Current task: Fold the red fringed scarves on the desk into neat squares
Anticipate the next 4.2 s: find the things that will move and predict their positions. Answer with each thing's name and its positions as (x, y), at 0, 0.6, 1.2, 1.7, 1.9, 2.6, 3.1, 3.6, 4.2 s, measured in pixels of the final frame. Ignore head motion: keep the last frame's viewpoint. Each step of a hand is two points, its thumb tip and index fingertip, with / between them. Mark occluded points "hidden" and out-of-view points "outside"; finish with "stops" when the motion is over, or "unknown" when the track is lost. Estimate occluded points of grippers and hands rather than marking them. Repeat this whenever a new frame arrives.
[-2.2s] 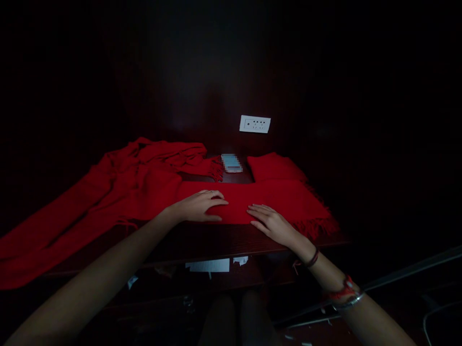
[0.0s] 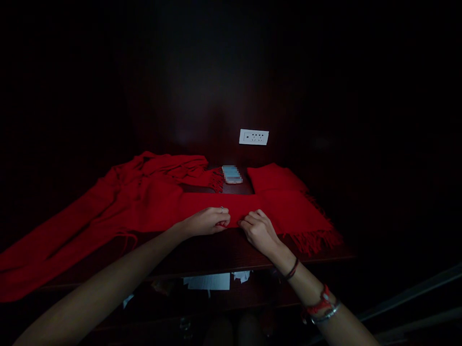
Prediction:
left hand: (224, 225)/(224, 229) (227, 230)/(224, 229) (255, 229)/(252, 230) (254, 229)/(253, 229) (249, 233)/(250, 227) (203, 226)/(202, 229) (201, 228)/(198, 228) (198, 229)/(196, 229) (197, 220)/(195, 223)
right hand: (242, 225)/(242, 228) (264, 230)/(260, 227) (265, 230)/(263, 227) (269, 227)/(268, 230) (267, 229)/(265, 226) (235, 230)/(235, 233) (212, 229)/(212, 231) (207, 231)/(208, 228) (220, 230)/(219, 230)

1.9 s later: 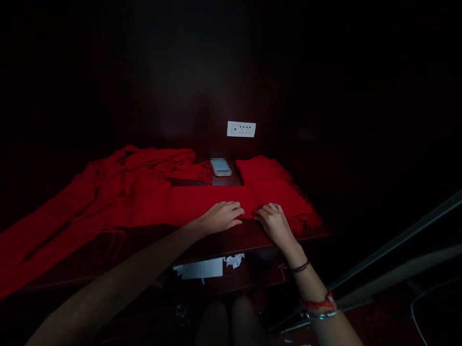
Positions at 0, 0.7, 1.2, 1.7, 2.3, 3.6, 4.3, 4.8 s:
long red fringed scarf: (191, 204) (190, 202) (189, 200) (187, 199) (190, 203) (224, 182) (220, 197) (217, 196)
left hand: (239, 221)/(240, 216) (194, 218)/(192, 220) (191, 219)/(188, 220) (189, 221)/(186, 221) (186, 212)/(185, 215) (249, 152)/(251, 149) (281, 174)/(283, 173) (283, 180)/(286, 177)
right hand: (255, 217)/(253, 214) (225, 220)/(226, 222) (202, 220)/(202, 222) (198, 222)/(198, 220) (210, 221)/(209, 220) (281, 188)/(271, 183) (313, 210)/(305, 206) (315, 212)/(307, 209)

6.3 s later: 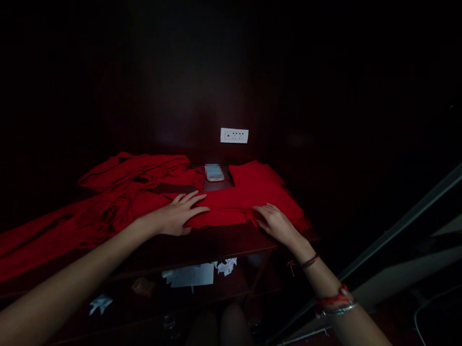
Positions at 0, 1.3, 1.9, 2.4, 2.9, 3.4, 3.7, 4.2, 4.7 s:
left hand: (187, 226)/(205, 211) (232, 210)/(237, 210) (245, 217)/(244, 218) (245, 223)/(247, 223) (245, 219)/(249, 220) (248, 224)/(250, 221) (248, 222)/(250, 222) (248, 225)/(249, 225) (252, 228)/(250, 226)
right hand: (258, 220)/(252, 208) (279, 215)/(271, 210) (281, 214)/(273, 211) (280, 217)/(273, 215) (280, 216)/(274, 216) (278, 221)/(272, 218) (275, 219)/(269, 218) (275, 223)/(270, 221) (277, 224)/(270, 221)

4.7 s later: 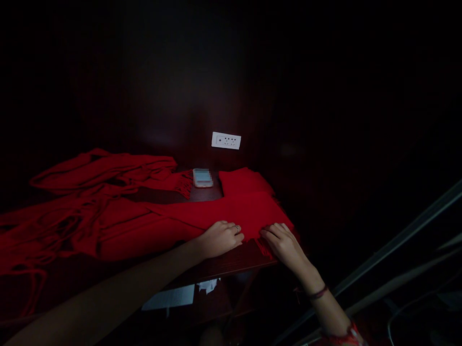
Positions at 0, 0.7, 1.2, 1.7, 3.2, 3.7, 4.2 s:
long red fringed scarf: (183, 220) (182, 220) (183, 222) (183, 222) hidden (173, 216) (173, 216)
left hand: (240, 242)/(237, 239) (235, 236)/(237, 236) (241, 238)/(237, 236) (232, 238)/(225, 217) unknown
right hand: (266, 237)/(259, 233) (262, 240)/(255, 234) (257, 233)/(252, 226) (249, 230)/(250, 215) (208, 229)/(205, 214) (205, 232)/(202, 217) (198, 241)/(198, 221)

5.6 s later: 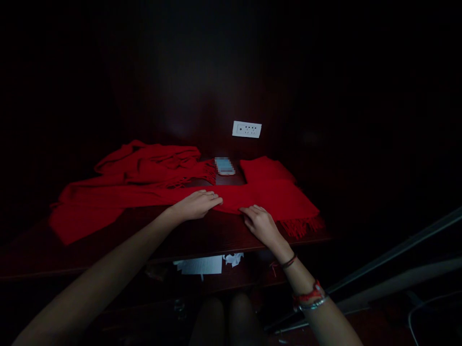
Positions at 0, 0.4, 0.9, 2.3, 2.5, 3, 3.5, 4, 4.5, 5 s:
long red fringed scarf: (202, 196) (203, 196) (206, 197) (211, 205) (212, 205) (208, 205) (203, 195) (202, 194) (205, 196) (206, 196)
left hand: (210, 208)/(220, 207) (220, 210)/(220, 212) (219, 214)/(224, 218) (239, 201)/(243, 194) (227, 192)/(232, 185) (215, 205)/(221, 198) (219, 210)/(227, 205) (218, 206)/(218, 204) (218, 205)/(212, 206) (221, 208)/(217, 208)
right hand: (245, 217)/(239, 210) (244, 215)/(241, 215) (255, 218)/(251, 218) (255, 222)/(247, 224) (255, 222)/(248, 224) (255, 223)/(248, 222) (257, 207)/(251, 205) (228, 213)/(227, 204) (232, 206)/(231, 209) (233, 206)/(233, 209)

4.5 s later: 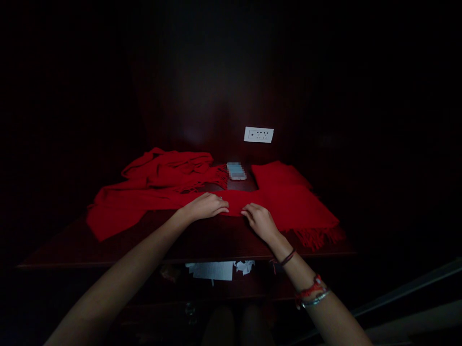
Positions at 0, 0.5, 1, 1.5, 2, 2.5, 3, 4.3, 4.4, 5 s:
long red fringed scarf: (217, 200) (218, 200) (219, 206) (217, 205) (216, 206) (215, 207) stops
left hand: (229, 210)/(223, 210) (232, 213)/(228, 212) (225, 201)/(228, 202) (213, 201)/(222, 196) (193, 199)/(193, 197) (207, 187)/(208, 185) (217, 214)/(223, 201) (229, 216)/(238, 210) (227, 216)/(236, 207) (233, 201)/(238, 194)
right hand: (243, 212)/(242, 214) (243, 211)/(244, 214) (238, 220)/(238, 222) (240, 223)/(237, 228) (239, 223)/(237, 228) (239, 223)/(238, 226) (237, 224)/(234, 226) (252, 227)/(240, 221) (253, 228)/(240, 221) (257, 230)/(240, 220)

